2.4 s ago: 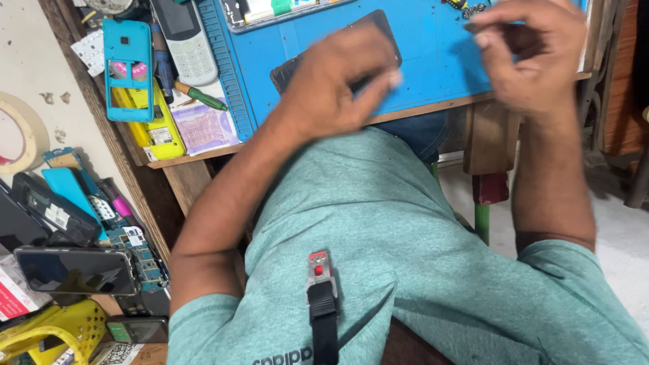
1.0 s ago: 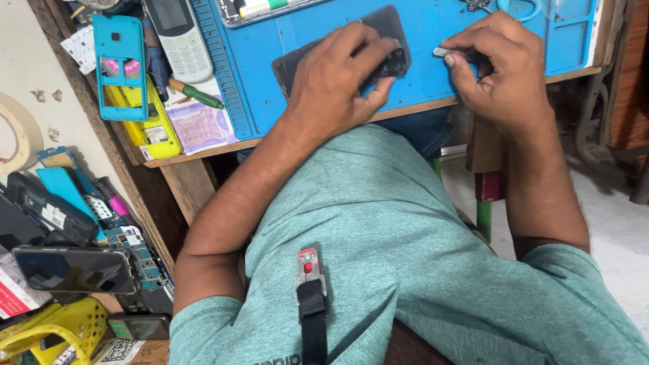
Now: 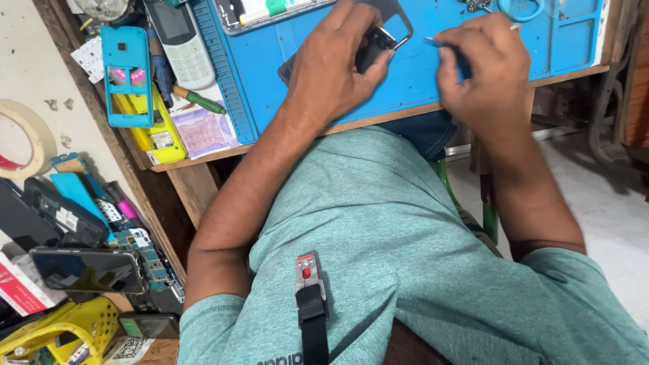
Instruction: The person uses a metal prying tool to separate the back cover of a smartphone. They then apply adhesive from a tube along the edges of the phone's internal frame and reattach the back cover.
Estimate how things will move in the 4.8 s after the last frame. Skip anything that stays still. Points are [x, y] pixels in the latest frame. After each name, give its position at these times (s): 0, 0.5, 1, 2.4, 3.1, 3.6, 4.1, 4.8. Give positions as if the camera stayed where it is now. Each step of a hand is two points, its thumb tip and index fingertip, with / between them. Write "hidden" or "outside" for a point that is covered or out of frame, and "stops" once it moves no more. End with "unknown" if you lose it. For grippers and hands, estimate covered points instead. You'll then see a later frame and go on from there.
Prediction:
black phone back cover: [350, 43] [353, 52] [352, 52] [354, 56] [350, 56] stops
flat metal prying tool: [446, 45] [421, 50] [403, 67] [406, 63] [411, 50] [407, 60] [428, 41] [399, 63]
left hand: [389, 56]/[375, 27] [371, 48]/[360, 30] [368, 48]/[358, 26] [370, 49]/[361, 27] [370, 50]/[358, 32] [370, 49]/[359, 33] [369, 48]/[360, 31] [370, 52]/[359, 39]
right hand: [454, 56]/[445, 43] [418, 58]/[413, 51] [402, 68]/[398, 67] [405, 68]/[401, 62] [412, 58]/[410, 54] [404, 64]/[401, 61] [421, 45]/[424, 40] [391, 68]/[389, 59]

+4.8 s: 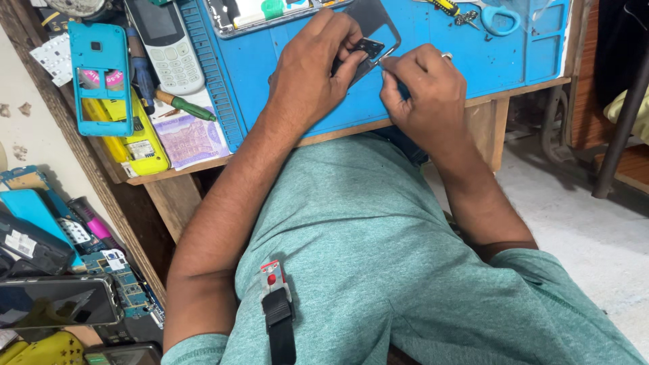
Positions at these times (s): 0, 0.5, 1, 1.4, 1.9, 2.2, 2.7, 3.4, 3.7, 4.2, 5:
flat metal prying tool: [393, 69] [419, 52] [421, 49] [387, 86] [381, 84] [367, 96] [382, 80] [409, 58] [390, 71] [389, 71] [387, 90]
right hand: [384, 74]/[384, 65] [411, 56]/[414, 51] [413, 52]/[411, 43] [379, 88]/[376, 76] [375, 85]/[373, 79] [363, 96]/[359, 90] [379, 83]/[376, 76] [401, 62]/[398, 57] [383, 75]/[381, 65] [390, 69]/[387, 66] [387, 87]/[384, 86]

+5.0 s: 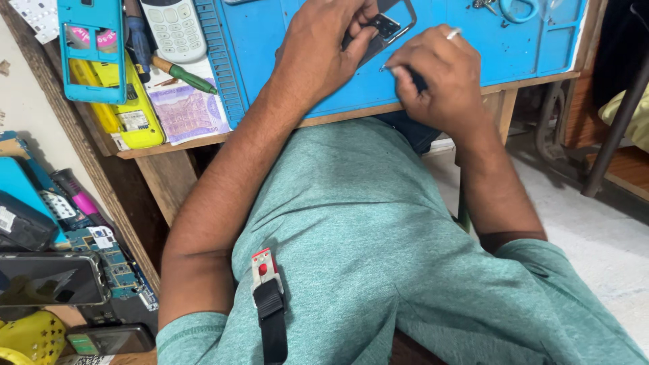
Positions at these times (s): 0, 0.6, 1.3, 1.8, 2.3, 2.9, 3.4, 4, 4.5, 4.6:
black phone back cover: [351, 39] [356, 39] [362, 32] [370, 24] [371, 22] [376, 31] [367, 38] [390, 24] [377, 57] [368, 55]
small black camera lens cover: [384, 25] [388, 28] [381, 32] [379, 42] [381, 39] [400, 25] [405, 27] outside outside outside
flat metal prying tool: [400, 71] [421, 40] [454, 11] [468, 17] [475, 25] hidden hidden hidden hidden hidden
left hand: [374, 33]/[367, 12] [376, 31]/[372, 13] [376, 46]/[377, 21] [367, 46]/[371, 31] [364, 46]/[368, 45] [391, 24]/[384, 5] [389, 82]/[385, 8] [406, 59]/outside [382, 17]/outside [378, 14]/outside
right hand: [399, 69]/[397, 66] [418, 38]/[418, 31] [451, 20]/[451, 11] [469, 33]/[468, 17] [462, 42]/[468, 27] [402, 51]/outside [410, 47]/outside [427, 19]/outside [406, 32]/outside [401, 34]/outside

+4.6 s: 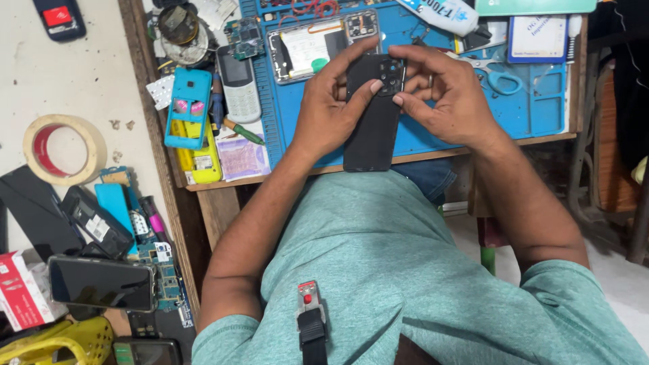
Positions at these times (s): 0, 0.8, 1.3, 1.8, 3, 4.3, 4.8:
black phone back cover: [373, 114] [373, 117] [372, 113] [355, 114] [383, 127] [409, 107] [421, 102]
small black camera lens cover: [390, 76] [386, 87] [391, 80] [361, 78] [363, 95] [386, 82] [391, 82]
left hand: [379, 87]/[374, 37] [373, 84]/[369, 67] [375, 91]/[374, 73] [340, 100]/[325, 84] [348, 112]/[339, 109] [372, 98]/[364, 97] [373, 124]/[371, 107]
right hand: [398, 100]/[391, 53] [400, 78]/[394, 58] [404, 65]/[404, 61] [364, 79]/[370, 75] [374, 101]/[375, 94] [406, 76]/[400, 65] [409, 73]/[400, 63]

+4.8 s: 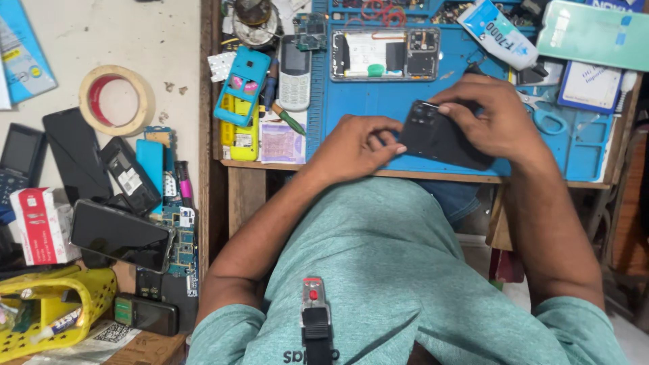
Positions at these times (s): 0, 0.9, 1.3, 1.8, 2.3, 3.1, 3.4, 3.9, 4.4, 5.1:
black phone back cover: [448, 138] [434, 136] [434, 136] [434, 136] [434, 136] [434, 136] [431, 144] [435, 141] [412, 130] [404, 155]
small black camera lens cover: [423, 115] [400, 118] [400, 118] [400, 118] [400, 118] [400, 118] [399, 127] [408, 122] [414, 88] [425, 119]
left hand: [399, 151]/[400, 134] [369, 95]/[384, 29] [444, 106]/[425, 95] unknown
right hand: [443, 110]/[436, 99] [546, 116]/[547, 103] [561, 117]/[562, 100] [542, 127]/[542, 107] [567, 108]/[571, 82] [443, 215]/[442, 200] [442, 219]/[435, 201] [454, 188]/[478, 143] [388, 171]/[435, 114] [399, 180]/[436, 124]

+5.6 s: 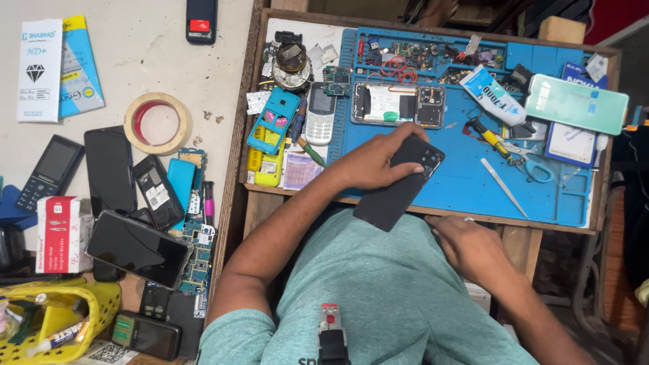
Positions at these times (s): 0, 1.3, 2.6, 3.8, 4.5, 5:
small black camera lens cover: [430, 159] [421, 181] [423, 193] hidden hidden hidden
left hand: [419, 169]/[422, 137] [407, 188]/[428, 161] [408, 196]/[434, 174] [432, 200]/[437, 175] [418, 193]/[428, 181] [422, 200]/[428, 182]
right hand: [435, 239]/[429, 222] [462, 250]/[454, 258] [456, 227]/[456, 227] [434, 199]/[443, 197] [491, 200]/[508, 193] [509, 186]/[520, 185]

